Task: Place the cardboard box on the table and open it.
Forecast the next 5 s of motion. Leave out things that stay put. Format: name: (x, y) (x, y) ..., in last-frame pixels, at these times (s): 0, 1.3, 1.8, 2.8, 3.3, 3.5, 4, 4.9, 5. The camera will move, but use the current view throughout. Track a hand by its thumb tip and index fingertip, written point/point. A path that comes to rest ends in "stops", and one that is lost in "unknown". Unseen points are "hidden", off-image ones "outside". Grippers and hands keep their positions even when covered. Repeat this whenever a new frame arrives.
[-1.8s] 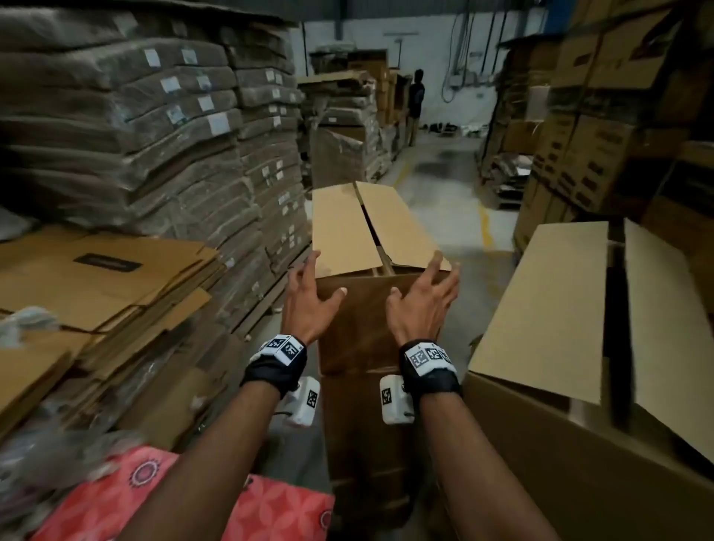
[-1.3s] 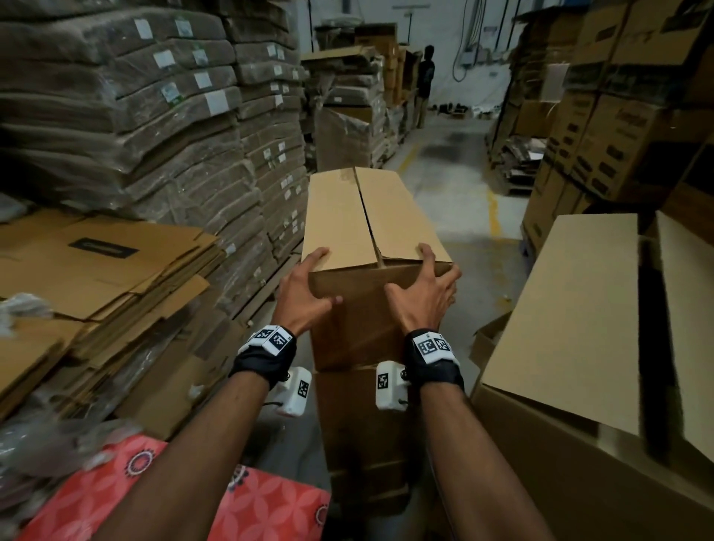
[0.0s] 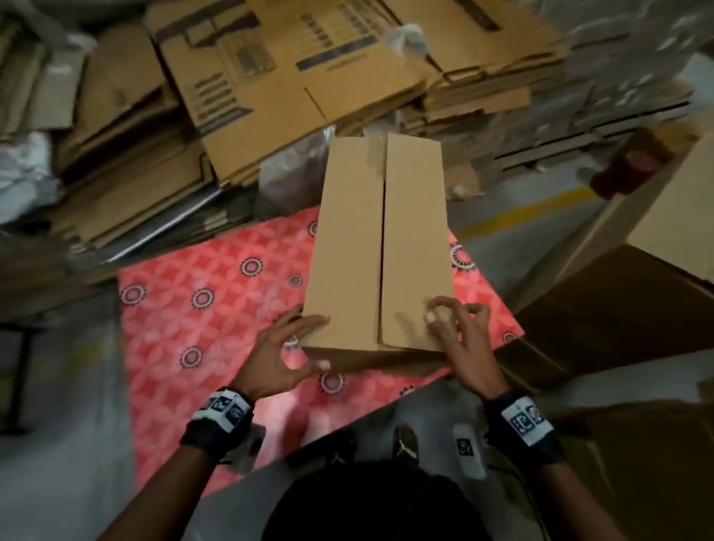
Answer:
plain brown cardboard box: (379, 254) (325, 263) (311, 262) (282, 255) (289, 267) (279, 251) (286, 263) (289, 260) (284, 264)
left hand: (325, 359)/(327, 321) (274, 279)/(265, 248) (283, 355)/(262, 294) (187, 329)/(173, 309) (216, 328)/(198, 313) (213, 324)/(196, 299) (283, 323)/(273, 300) (319, 351)/(318, 319) (301, 356)/(301, 321)
right hand: (429, 322)/(429, 308) (356, 275)/(371, 245) (316, 306)/(327, 274) (303, 315)/(292, 300) (291, 320)/(286, 310) (284, 315)/(280, 309) (371, 305)/(364, 289) (365, 365)/(367, 322) (348, 370)/(349, 309)

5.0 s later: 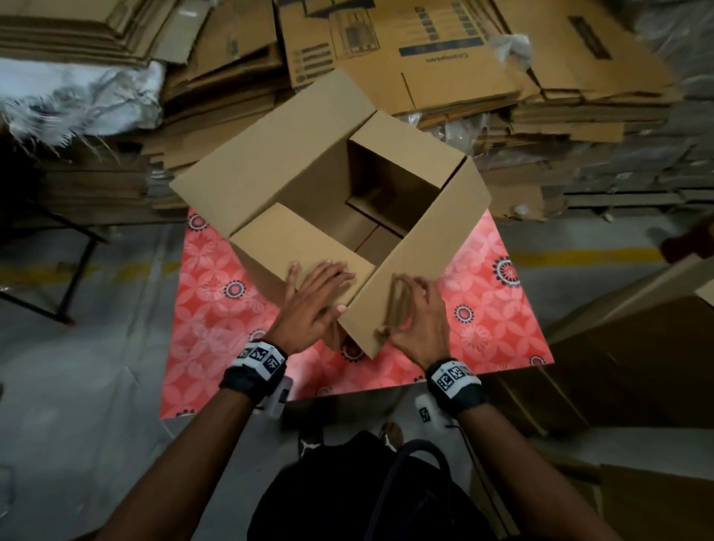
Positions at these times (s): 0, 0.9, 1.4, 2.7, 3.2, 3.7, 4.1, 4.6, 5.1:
plain brown cardboard box: (351, 218) (367, 233) (362, 234) (329, 213) (347, 210) (364, 209) (362, 210) (359, 212) (352, 205)
left hand: (345, 303)/(352, 274) (280, 269)/(268, 242) (266, 238)/(259, 216) (339, 275)/(337, 256) (376, 278)/(388, 247) (388, 278)/(388, 250) (387, 280)/(390, 250) (357, 331)/(369, 264) (301, 249)/(300, 224)
right hand: (380, 332)/(398, 277) (321, 308)/(326, 278) (314, 301)/(319, 273) (376, 250)/(374, 244) (449, 227)/(452, 208) (457, 257)/(487, 236) (456, 256)/(484, 237) (406, 327)/(398, 267) (428, 231)/(491, 192)

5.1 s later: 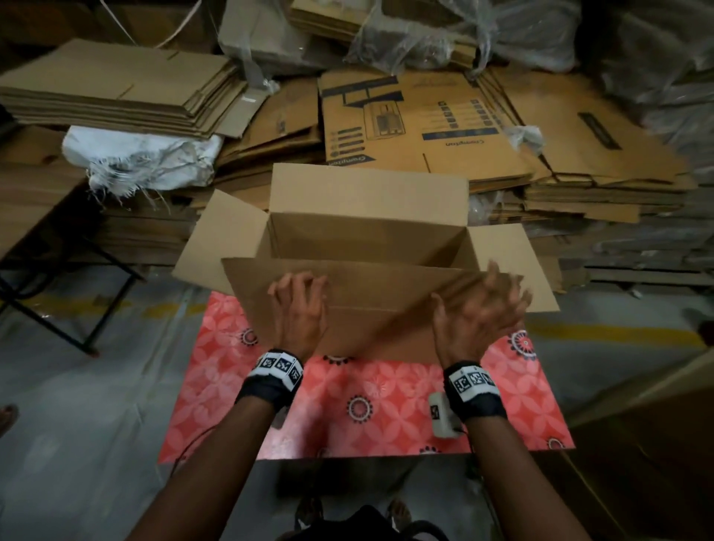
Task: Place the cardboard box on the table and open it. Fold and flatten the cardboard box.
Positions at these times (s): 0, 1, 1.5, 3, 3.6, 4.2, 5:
plain brown cardboard box: (366, 268) (367, 271) (367, 261) (368, 278) (368, 263) (386, 283) (402, 291)
strip of clear packing tape: hidden hidden hidden (360, 306) (368, 225) (392, 264) (392, 264)
left hand: (316, 304)/(318, 281) (289, 339)/(245, 299) (262, 306)/(248, 286) (277, 315)/(254, 292) (261, 259)/(254, 238) (286, 309)/(281, 295) (312, 313)/(304, 310)
right hand: (436, 297)/(496, 266) (442, 325)/(480, 304) (447, 298)/(471, 280) (454, 301)/(481, 293) (458, 218)/(490, 209) (403, 286)/(433, 251) (347, 307)/(352, 280)

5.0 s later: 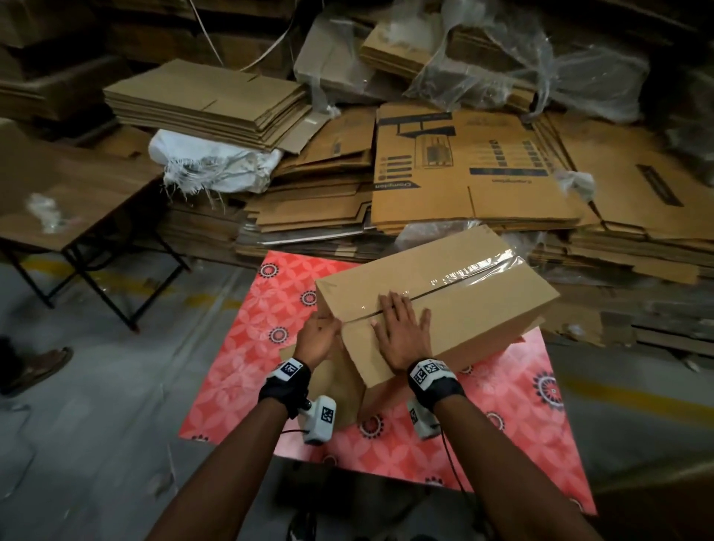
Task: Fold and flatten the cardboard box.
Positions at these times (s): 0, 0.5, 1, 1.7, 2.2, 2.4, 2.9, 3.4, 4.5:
plain brown cardboard box: (430, 312) (425, 310) (421, 306) (421, 306) (423, 304) (422, 305) (422, 309) (420, 310) (413, 306)
strip of clear packing tape: (441, 283) (441, 283) (441, 283) (422, 283) (426, 283) (425, 283) (423, 286) (422, 285) (416, 283)
left hand: (341, 319)/(333, 316) (343, 364)/(344, 344) (341, 350)/(342, 340) (342, 350)/(344, 338) (340, 349)/(342, 345) (341, 347)/(343, 348) (341, 345)/(341, 335) (340, 345)/(343, 339) (339, 346)/(341, 345)
right hand: (374, 319)/(382, 295) (341, 358)/(354, 303) (347, 361)/(354, 302) (358, 309)/(353, 300) stops

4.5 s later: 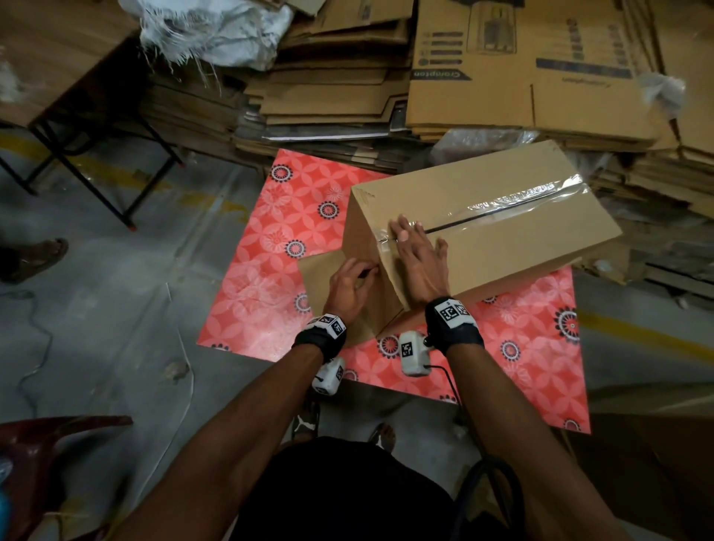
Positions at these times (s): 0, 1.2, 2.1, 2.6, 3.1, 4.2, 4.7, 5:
plain brown cardboard box: (469, 234) (453, 228) (474, 232) (483, 229) (488, 236) stops
left hand: (371, 270)/(373, 268) (371, 236)/(365, 241) (384, 218)/(361, 215) (382, 219)/(366, 212) (377, 219)/(363, 219) (374, 225)/(368, 230) (385, 245)/(381, 249) (369, 251)/(374, 244)
right hand: (402, 233)/(393, 220) (378, 269)/(385, 222) (370, 252)/(391, 227) (373, 254)/(391, 227) (373, 254)/(382, 226) (388, 239)/(391, 240) (395, 238)/(395, 238) (393, 240)/(393, 234)

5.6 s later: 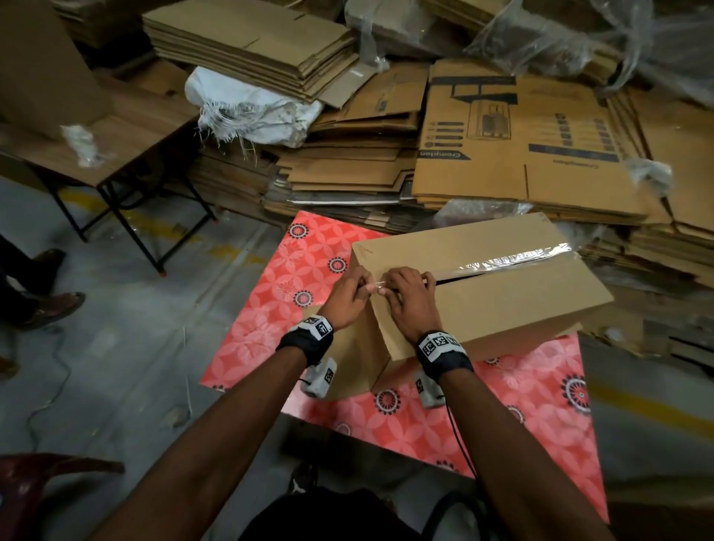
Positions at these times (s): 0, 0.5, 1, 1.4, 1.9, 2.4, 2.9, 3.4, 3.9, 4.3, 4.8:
plain brown cardboard box: (471, 292) (473, 291) (471, 293) (468, 291) (448, 287) (445, 292) (459, 295) (462, 296) (457, 297) (438, 295) (434, 298)
strip of clear packing tape: (474, 269) (476, 267) (479, 266) (481, 263) (476, 266) (486, 270) (494, 277) (502, 266) (506, 283) (549, 274) (554, 315)
left hand: (371, 288)/(369, 285) (345, 278)/(355, 274) (378, 298)/(373, 275) (384, 307)/(370, 256) (359, 273)/(372, 247) (392, 318)/(391, 268) (400, 325)/(402, 270) (471, 338)/(457, 272) (472, 337)/(463, 279) (500, 305)/(479, 268) (504, 332)/(502, 290)
right hand: (385, 290)/(384, 282) (387, 289)/(386, 281) (388, 286)/(388, 293) (406, 294)/(403, 268) (408, 253)/(406, 265) (423, 265)/(425, 249) (447, 277)/(442, 274) (494, 261)/(484, 256) (504, 288)/(505, 282) (555, 262)/(535, 269) (559, 324)/(555, 307)

